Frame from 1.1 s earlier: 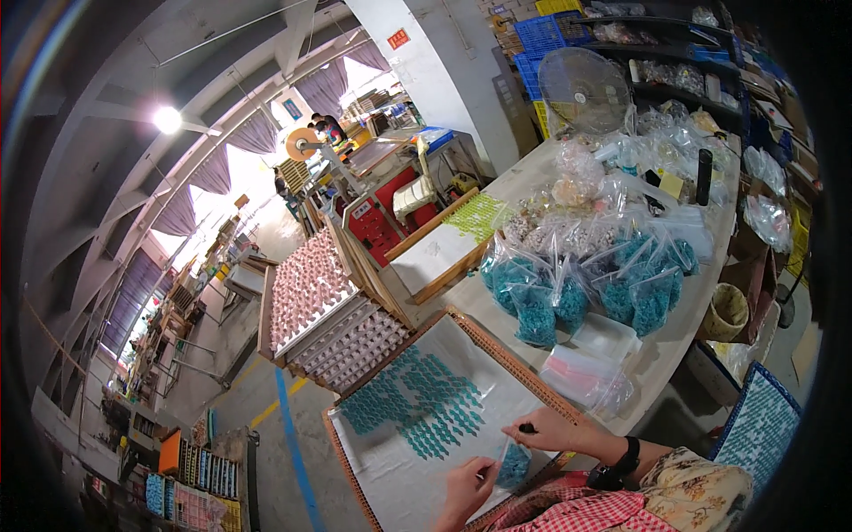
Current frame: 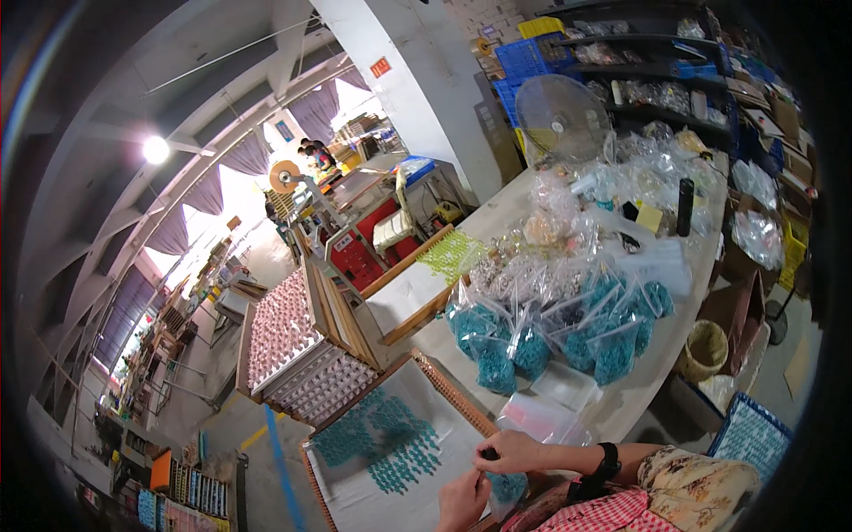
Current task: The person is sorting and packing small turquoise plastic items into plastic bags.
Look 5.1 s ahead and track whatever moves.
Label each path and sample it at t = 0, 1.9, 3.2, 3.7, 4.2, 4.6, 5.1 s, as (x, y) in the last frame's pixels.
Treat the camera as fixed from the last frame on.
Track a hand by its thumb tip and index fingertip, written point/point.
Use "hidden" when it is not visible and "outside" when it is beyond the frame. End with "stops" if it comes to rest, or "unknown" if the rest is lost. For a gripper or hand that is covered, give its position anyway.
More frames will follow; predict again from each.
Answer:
small clear zip bag of turquoise pieces: (506, 485) (536, 476) (533, 473) stops
black marker pen: (490, 454) (517, 447) (517, 443) stops
left hand: (484, 475)/(481, 477) (518, 464)/(514, 460) (509, 458)/(502, 461) (516, 458)/(507, 459) (512, 454)/(504, 459) (515, 451)/(506, 459) (511, 454)/(499, 461)
right hand: (474, 464)/(481, 459) (504, 463)/(505, 467) (505, 457)/(516, 462) (507, 453)/(507, 455) (509, 454)/(506, 455) (510, 455)/(507, 452) (511, 453)/(513, 445)

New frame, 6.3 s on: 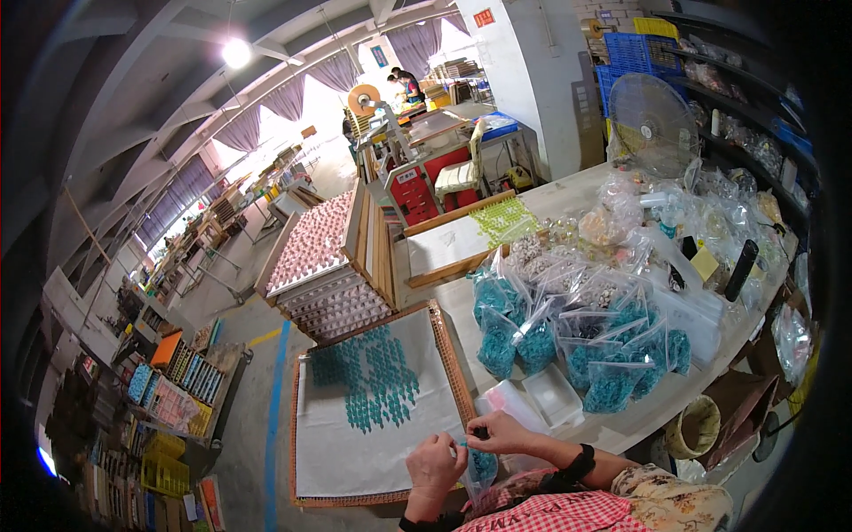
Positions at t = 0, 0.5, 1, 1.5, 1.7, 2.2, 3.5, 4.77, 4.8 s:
black marker pen: (481, 432) (481, 432) (480, 431) (479, 426) (489, 414) (490, 430) (499, 433) (507, 431) (507, 430)
left hand: (460, 445)/(449, 447) (467, 446)/(455, 451) (466, 449)/(455, 454) (466, 466)/(452, 467) (453, 465)/(442, 465) (459, 462)/(452, 462) (463, 463)/(456, 462) (447, 472)/(443, 470) (446, 472)/(443, 470)
right hand: (467, 441)/(473, 437) (466, 440)/(470, 436) (465, 440)/(468, 435) (462, 434)/(462, 429) (473, 432)/(460, 412) (488, 459)/(461, 433) (486, 454)/(476, 448) (492, 444)/(486, 442) (492, 443)/(485, 441)

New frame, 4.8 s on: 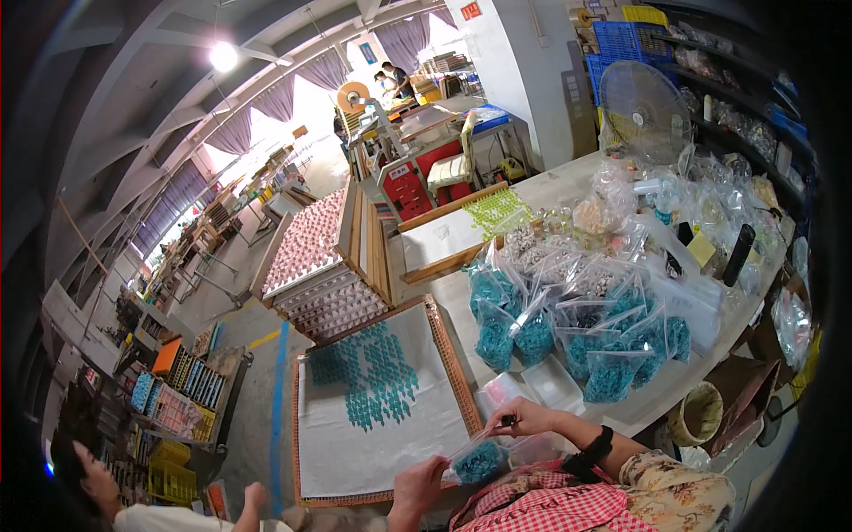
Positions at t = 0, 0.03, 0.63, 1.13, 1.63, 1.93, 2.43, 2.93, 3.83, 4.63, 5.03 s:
left hand: (448, 464)/(444, 462) (447, 464)/(444, 462) (428, 469)/(425, 467) (455, 459)/(450, 458) (453, 461)/(451, 459) (458, 463)/(458, 460) (456, 462)/(460, 458) (456, 462)/(458, 459) (469, 467)/(464, 455) (467, 458)/(476, 441) (474, 454)/(473, 449)

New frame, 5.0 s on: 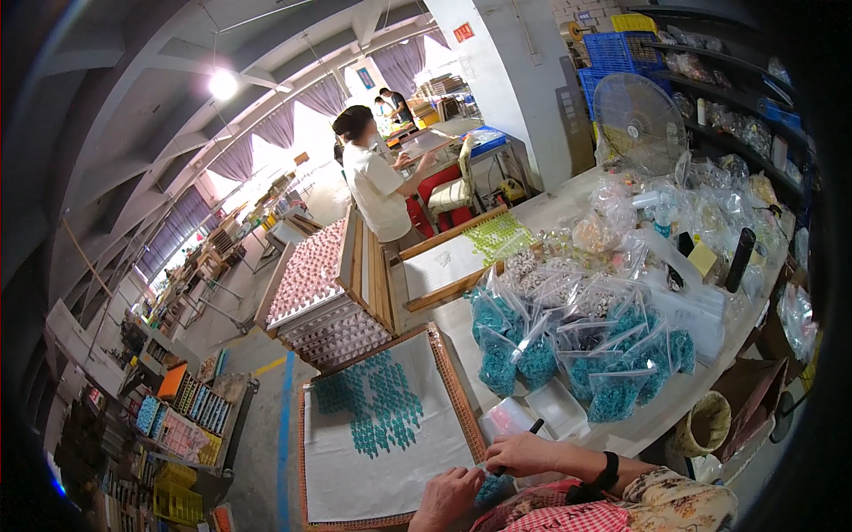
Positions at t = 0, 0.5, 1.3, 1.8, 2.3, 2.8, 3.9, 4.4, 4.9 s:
small clear zip bag of turquoise pieces: (491, 489) (485, 488) (483, 484) (480, 487) (484, 484) (484, 480) (484, 477) (480, 482) (471, 492)
black marker pen: (520, 444) (519, 446) (505, 454) (500, 458) (498, 455) (498, 456) (508, 443) (504, 441) (491, 452)
left hand: (479, 482)/(478, 477) (473, 485)/(469, 486) (475, 482)/(474, 478) (471, 483)/(474, 475) (465, 484)/(467, 478) (477, 480)/(477, 474) (460, 484)/(458, 472) (458, 487)/(456, 485) (460, 488)/(456, 486)
right hand: (500, 470)/(491, 469) (501, 474)/(492, 473) (499, 482)/(483, 462) (493, 484)/(477, 468) (487, 469)/(477, 467) (489, 483)/(472, 468) (494, 458)/(488, 455) (482, 471)/(468, 459) (477, 485)/(477, 479)

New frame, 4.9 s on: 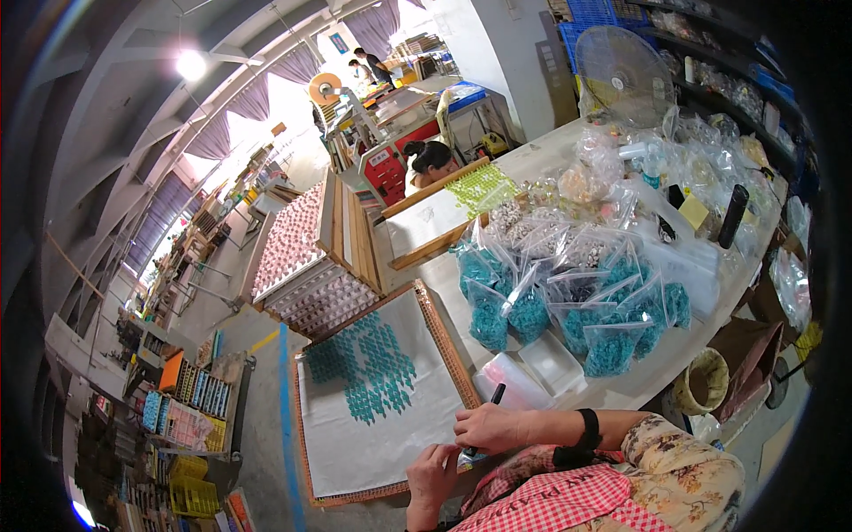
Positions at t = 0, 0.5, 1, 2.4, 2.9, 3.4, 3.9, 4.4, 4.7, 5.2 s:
small clear zip bag of turquoise pieces: (470, 455) (466, 457) (470, 456) (483, 448) (484, 442) (482, 442) (473, 439) (429, 440) (439, 441) (429, 440)
black marker pen: (487, 412) (488, 414) (493, 411) (522, 398) (535, 388) (539, 368) (524, 299) (467, 230) (468, 229) (472, 243)
right hand: (475, 447)/(475, 442) (477, 447)/(474, 441) (480, 447)/(477, 439) (505, 435)/(502, 426) (518, 428)/(516, 418) (527, 374)/(521, 369) (503, 275)/(517, 299) (458, 222)/(466, 231) (458, 226)/(466, 229) (460, 248)/(470, 247)

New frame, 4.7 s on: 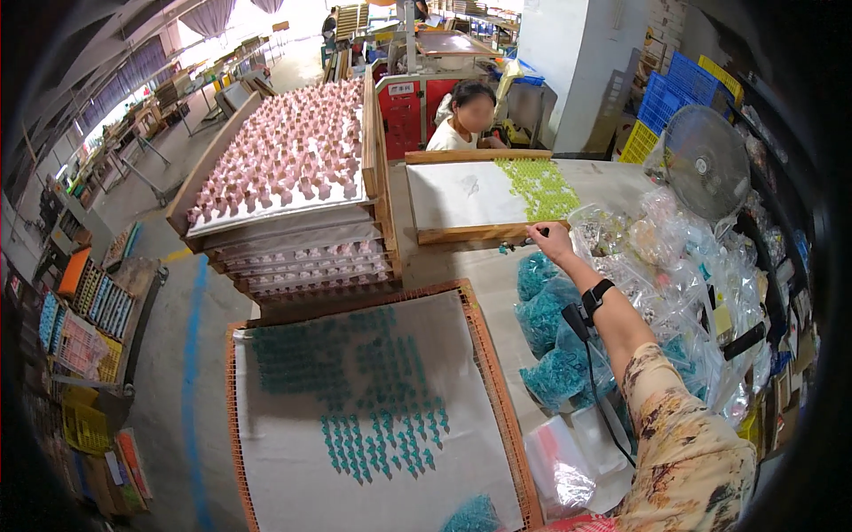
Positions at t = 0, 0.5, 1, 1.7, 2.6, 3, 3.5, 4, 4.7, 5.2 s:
small clear zip bag of turquoise pieces: (471, 516) (465, 520) (461, 528) outside outside outside stops
black marker pen: (538, 235) (527, 250) (558, 379) (548, 526) (604, 499) (582, 495) (573, 501) (580, 499) (598, 494) (596, 495)
right hand: (529, 227)/(532, 233) (511, 250)/(518, 253) (532, 392)/(544, 394) (543, 521)/(528, 530) outside outside outside outside (575, 528)/(576, 523) (574, 527)/(578, 521)

